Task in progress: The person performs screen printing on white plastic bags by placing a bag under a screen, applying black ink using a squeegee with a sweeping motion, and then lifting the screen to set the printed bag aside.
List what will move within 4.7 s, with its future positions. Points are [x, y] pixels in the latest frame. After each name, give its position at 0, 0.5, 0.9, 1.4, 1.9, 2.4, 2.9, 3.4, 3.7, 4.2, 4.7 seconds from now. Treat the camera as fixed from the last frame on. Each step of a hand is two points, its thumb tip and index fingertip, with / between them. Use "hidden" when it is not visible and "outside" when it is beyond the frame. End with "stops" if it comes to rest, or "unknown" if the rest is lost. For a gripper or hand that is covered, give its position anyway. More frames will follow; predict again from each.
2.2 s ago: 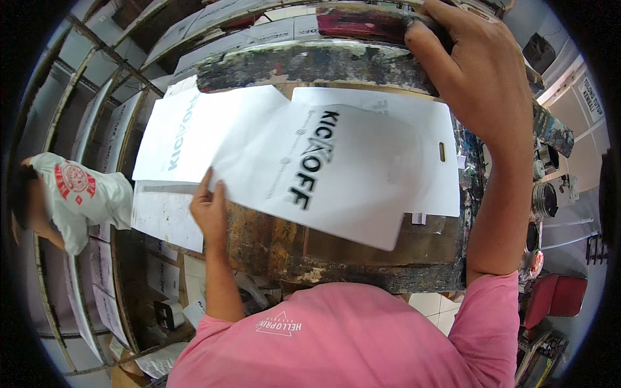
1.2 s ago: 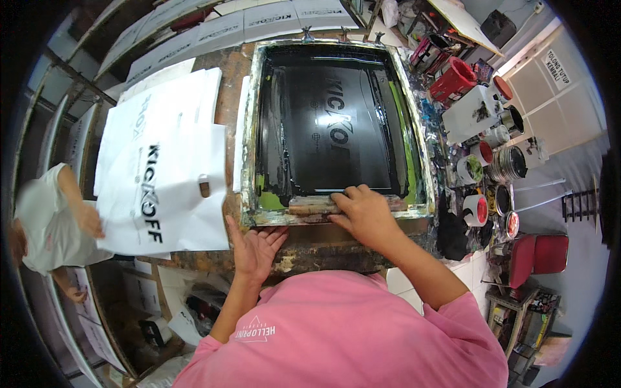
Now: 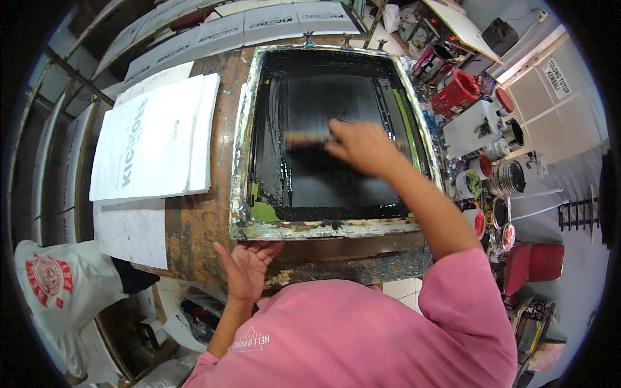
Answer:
ink-stained screen printing frame: [332, 141] [362, 115] [339, 51] [333, 28] [297, 58] [327, 137] [330, 141] [331, 142] [333, 141] [348, 133] [338, 63]
wooden squeegee: [342, 143] [355, 88] [356, 65] [358, 37] [358, 12] [360, 197] [338, 154] [325, 60] [336, 102] [368, 154] [347, 22]
white KICKOFF plastic bag: [240, 121] [240, 121] [240, 121] [311, 138] [175, 173] [167, 178] stops
left hand: [209, 244]/[257, 226] [207, 239]/[228, 156] [292, 217]/[258, 186] [207, 171]/[193, 155] [121, 222]/[109, 215] [192, 232]/[251, 210] [226, 230]/[264, 228] [218, 241]/[252, 231] [215, 241]/[254, 228] [150, 252]/[224, 200] [294, 220]/[259, 185]
right hand: [328, 148]/[338, 133] [369, 100]/[392, 86] [377, 0]/[414, 36] outside/[410, 5] [388, 17]/[402, 3] [354, 212]/[358, 189] [328, 168]/[331, 151] [316, 67]/[324, 62] [320, 109]/[330, 100] [361, 167]/[382, 149] [384, 7]/[416, 41]

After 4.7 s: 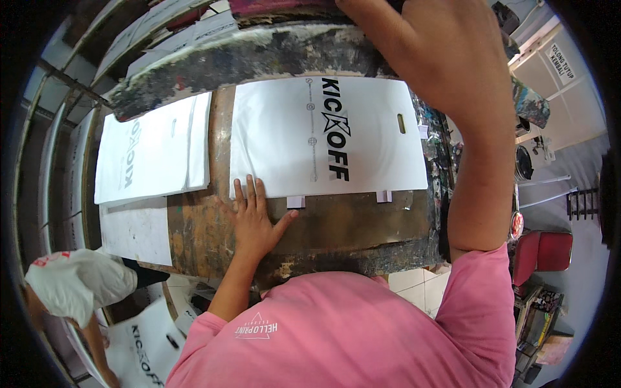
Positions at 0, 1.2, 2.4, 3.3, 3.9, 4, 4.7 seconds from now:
ink-stained screen printing frame: [310, 48] [273, 75] [328, 131] [339, 105] [288, 20] [287, 13] [281, 21]
wooden squeegee: [315, 5] [346, 25] [319, 52] [343, 84] [336, 39] [335, 31] outside
white KICKOFF plastic bag: [328, 134] [137, 197] [137, 352] [137, 352] [137, 352] [137, 352] hidden
white KICKOFF plastic bag: hidden [326, 141] [326, 141] [326, 141] [326, 141] [326, 141] [271, 147]
left hand: [294, 212]/[258, 179] [143, 201]/[122, 190] [210, 237]/[256, 228] [162, 257]/[211, 167] [295, 208]/[258, 178] [297, 205]/[252, 177] [175, 188]/[160, 173]
right hand: outside/[396, 17] [375, 43]/outside [311, 59]/[318, 52] [337, 100]/[368, 84] outside outside outside

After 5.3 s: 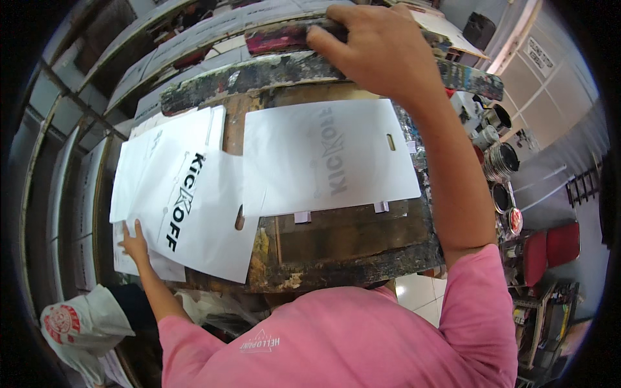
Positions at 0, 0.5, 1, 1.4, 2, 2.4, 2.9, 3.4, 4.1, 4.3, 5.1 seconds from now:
ink-stained screen printing frame: [325, 68] [353, 88] [374, 76] [364, 73] [335, 124] [326, 152] [328, 158] [328, 157] [326, 126] [312, 101] [265, 52]
wooden squeegee: [320, 37] [321, 57] [289, 69] [285, 68] [334, 102] [342, 219] [326, 133] [320, 98] [333, 105] [320, 62] [298, 13]
white KICKOFF plastic bag: [328, 155] [328, 155] [328, 155] [328, 155] [328, 155] [328, 155] [328, 155] [328, 155] [328, 155] [328, 155] [317, 142]
left hand: [133, 219]/[120, 219] [398, 368]/[389, 374] [479, 377]/[489, 366] outside/[474, 372] [231, 223]/[227, 163] [235, 238]/[274, 238] [238, 252]/[276, 253] [232, 257]/[268, 252] [167, 235]/[228, 170] [299, 217]/[266, 183] [245, 172]/[235, 161]
right hand: [320, 31]/[352, 49] [308, 54]/[340, 54] [285, 77]/[313, 67] [292, 75]/[317, 68] [318, 106]/[337, 56] [333, 231]/[334, 214] [318, 145]/[321, 133] [307, 104]/[314, 96] [332, 114]/[350, 96] [317, 66]/[337, 49] [319, 8]/[341, 12]

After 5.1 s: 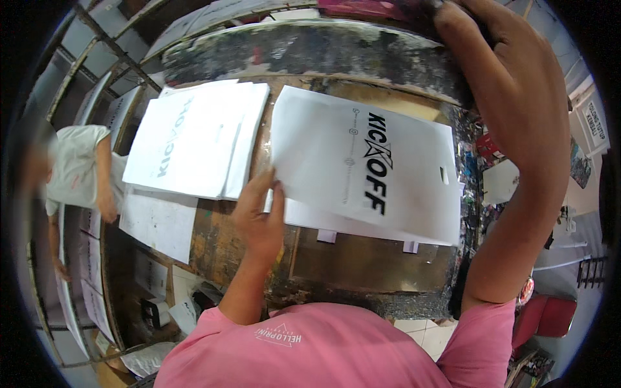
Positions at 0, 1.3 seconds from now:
ink-stained screen printing frame: [340, 50] [372, 172]
wooden squeegee: [403, 8] [370, 240]
white KICKOFF plastic bag: [367, 163] [181, 197]
left hand: [276, 180]/[268, 164] [251, 242]/[288, 246]
right hand: [445, 17]/[458, 29] [355, 252]/[362, 233]

